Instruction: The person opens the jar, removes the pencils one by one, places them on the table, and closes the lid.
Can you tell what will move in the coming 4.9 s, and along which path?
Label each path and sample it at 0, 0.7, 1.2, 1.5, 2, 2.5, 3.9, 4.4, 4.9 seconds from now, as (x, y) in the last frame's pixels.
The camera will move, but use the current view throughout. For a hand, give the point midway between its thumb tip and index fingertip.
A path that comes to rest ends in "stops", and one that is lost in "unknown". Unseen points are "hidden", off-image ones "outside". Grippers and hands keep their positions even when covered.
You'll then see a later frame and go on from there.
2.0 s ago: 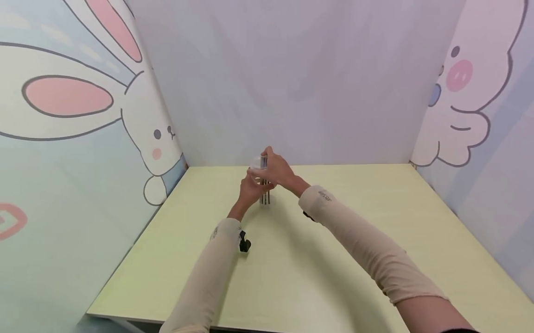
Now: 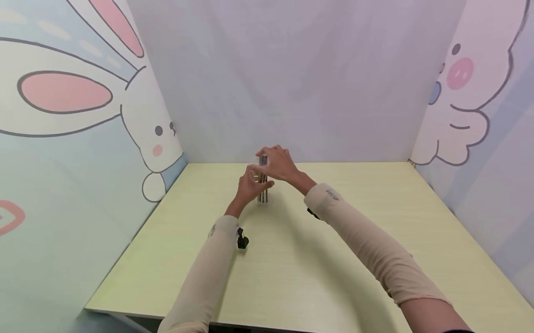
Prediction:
clear plastic jar lid: (260, 160) (261, 161) (262, 160) (261, 160) (261, 160) (260, 161) (265, 153) (279, 157) (287, 175)
right hand: (253, 161) (252, 162) (252, 164) (251, 161) (252, 161) (252, 162) (259, 152) (273, 156) (281, 177)

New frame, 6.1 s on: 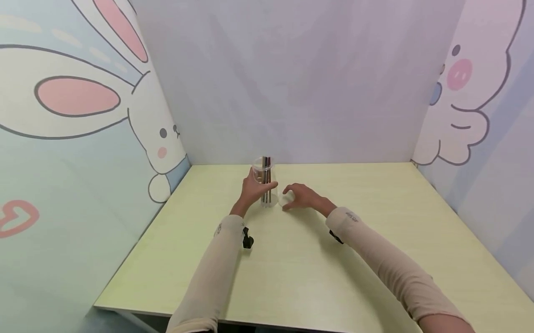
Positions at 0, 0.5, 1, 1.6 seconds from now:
right hand: (284, 202) (283, 177) (276, 160) (265, 159)

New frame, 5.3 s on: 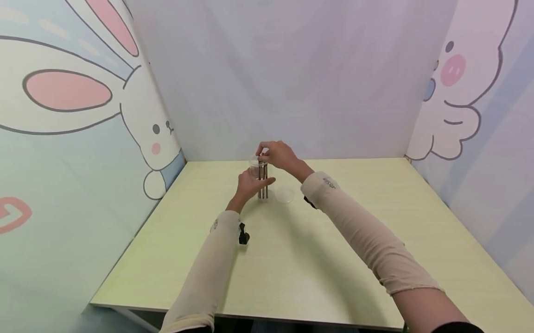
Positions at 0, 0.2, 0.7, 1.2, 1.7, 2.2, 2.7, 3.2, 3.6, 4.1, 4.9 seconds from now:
dark pencil: (259, 177) (260, 176) (260, 168) (265, 154) (268, 138) (272, 124) (286, 141) (295, 164) (298, 179) (298, 190) (297, 200)
right hand: (257, 157) (257, 156) (257, 144) (261, 126) (265, 106) (271, 90) (283, 109) (293, 138) (295, 154) (297, 166) (297, 181)

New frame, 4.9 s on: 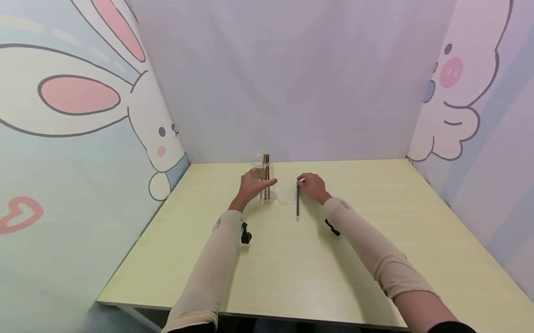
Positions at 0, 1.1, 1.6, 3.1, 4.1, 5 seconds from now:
right hand: (298, 182) (298, 181) (296, 175) (269, 149) (260, 156) (258, 157)

